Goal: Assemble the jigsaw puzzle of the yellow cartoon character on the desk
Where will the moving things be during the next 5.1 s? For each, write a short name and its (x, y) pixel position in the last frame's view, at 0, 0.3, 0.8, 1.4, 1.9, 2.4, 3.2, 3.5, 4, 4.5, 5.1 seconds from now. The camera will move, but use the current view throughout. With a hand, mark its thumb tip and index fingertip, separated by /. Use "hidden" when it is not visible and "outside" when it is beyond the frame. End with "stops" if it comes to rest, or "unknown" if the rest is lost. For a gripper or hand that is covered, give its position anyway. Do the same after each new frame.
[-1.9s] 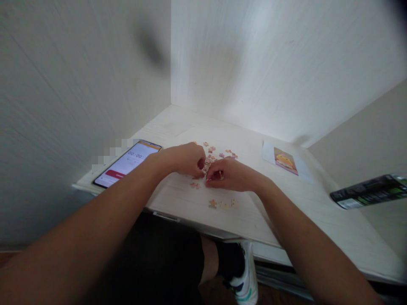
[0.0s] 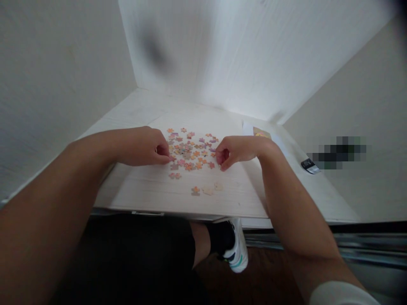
yellow puzzle piece with black dot: hidden hidden hidden (156, 154) (156, 154) (156, 154) hidden hidden (170, 149) (157, 147) (154, 156)
left hand: (166, 163)/(163, 163) (162, 159)/(157, 163) (174, 166)/(168, 165) (210, 189)/(205, 196) (212, 189)/(204, 193) (210, 185)/(207, 183) (163, 149)/(168, 144) (164, 152)/(168, 147) (169, 154)/(171, 150) (161, 154)/(164, 154) (158, 144)/(161, 137)
right hand: (224, 171)/(223, 167) (219, 163)/(220, 160) (220, 178)/(221, 171) (215, 176)/(213, 176) (212, 168)/(211, 169) (206, 151)/(208, 153) (218, 127)/(217, 131) stops

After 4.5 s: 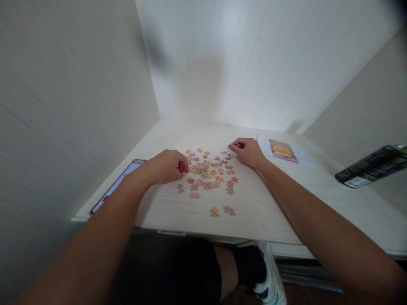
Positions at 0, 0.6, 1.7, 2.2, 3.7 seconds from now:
yellow puzzle piece with black dot: (179, 168) (176, 176) (176, 176) (176, 176) hidden
left hand: (182, 174)/(185, 174) (179, 165)/(181, 159) (180, 160)/(181, 158) (181, 161)/(184, 157) (203, 162)/(203, 154)
right hand: (231, 146)/(231, 149) (230, 146)/(231, 149) (230, 147)/(230, 149) (231, 146)/(230, 149) (237, 141)/(245, 150)

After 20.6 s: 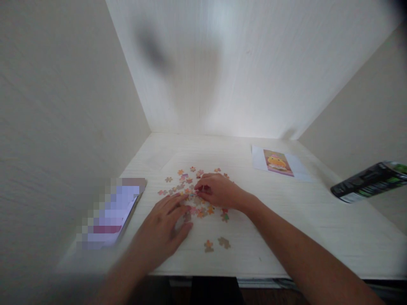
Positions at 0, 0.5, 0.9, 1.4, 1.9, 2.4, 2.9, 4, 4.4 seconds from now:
left hand: (188, 225)/(190, 210) (185, 222)/(185, 218) (184, 219)/(184, 211) (184, 215)/(182, 201) (190, 225)/(192, 206) (185, 217)/(182, 205) (188, 221)/(191, 214) (185, 222)/(190, 217) (182, 220)/(190, 214)
right hand: (199, 193)/(196, 192) (205, 189)/(200, 188) (200, 193)/(200, 194) (203, 186)/(202, 187) (217, 169)/(216, 171) (214, 172)/(212, 174) (199, 199)/(194, 197) (200, 201)/(199, 200) (199, 198)/(199, 199)

